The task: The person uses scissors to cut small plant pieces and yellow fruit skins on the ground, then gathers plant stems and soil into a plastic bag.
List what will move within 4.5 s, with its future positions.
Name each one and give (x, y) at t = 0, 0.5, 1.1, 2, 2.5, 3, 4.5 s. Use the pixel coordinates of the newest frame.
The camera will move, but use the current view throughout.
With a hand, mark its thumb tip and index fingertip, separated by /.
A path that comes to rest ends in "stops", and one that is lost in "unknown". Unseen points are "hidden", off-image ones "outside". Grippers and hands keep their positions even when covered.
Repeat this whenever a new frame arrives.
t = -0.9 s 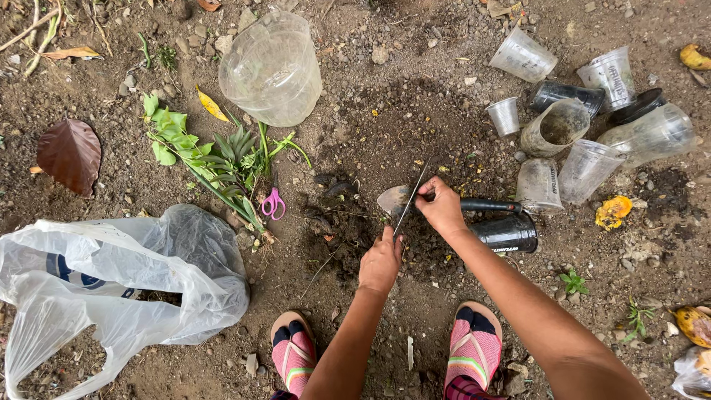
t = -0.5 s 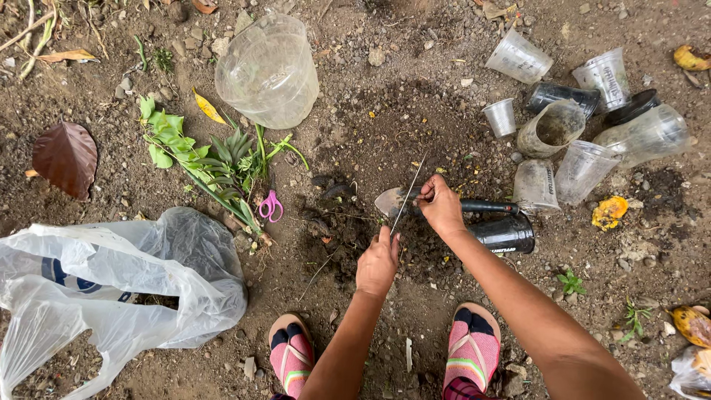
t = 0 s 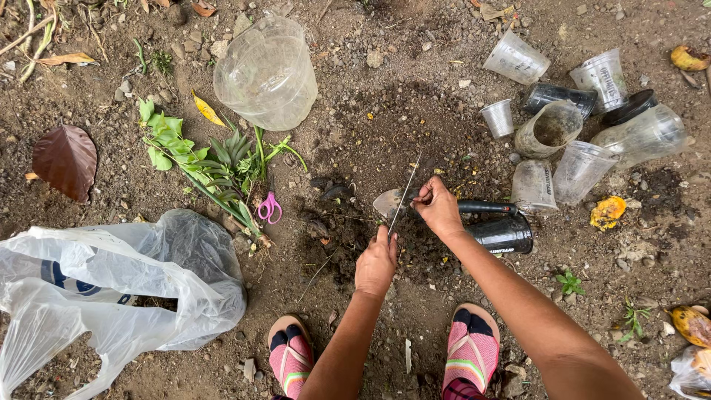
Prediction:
long metal knife: (402, 200) (405, 200) (407, 206) (389, 206) (389, 205) (398, 207) (402, 197)
dark fruit peel piece: hidden hidden hidden hidden (430, 202) (421, 202) (408, 201)
right hand: (414, 203)/(424, 195) (414, 206)/(425, 197) (419, 202)/(427, 194) (414, 244)/(406, 218) (433, 222)/(431, 203) (419, 205)/(422, 196) (411, 211)/(414, 198)

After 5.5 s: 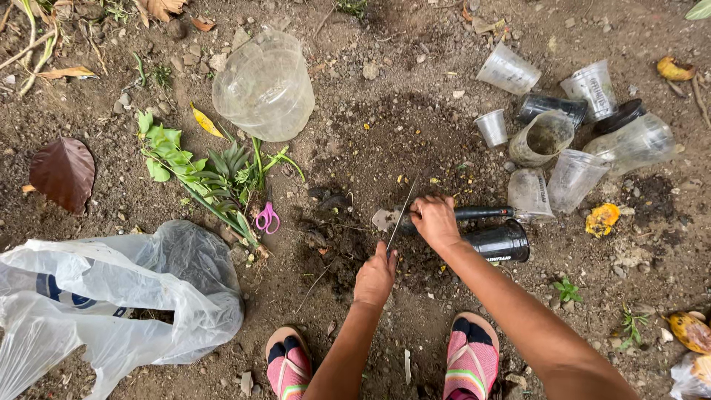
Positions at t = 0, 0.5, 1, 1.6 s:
long metal knife: (401, 216) (402, 217) (380, 212) (389, 211)
dark fruit peel piece: (410, 216) (412, 213) (414, 215) (427, 197)
right hand: (413, 216)/(414, 208) (413, 218)/(415, 211) (411, 218)/(415, 210) (420, 203)/(419, 197)

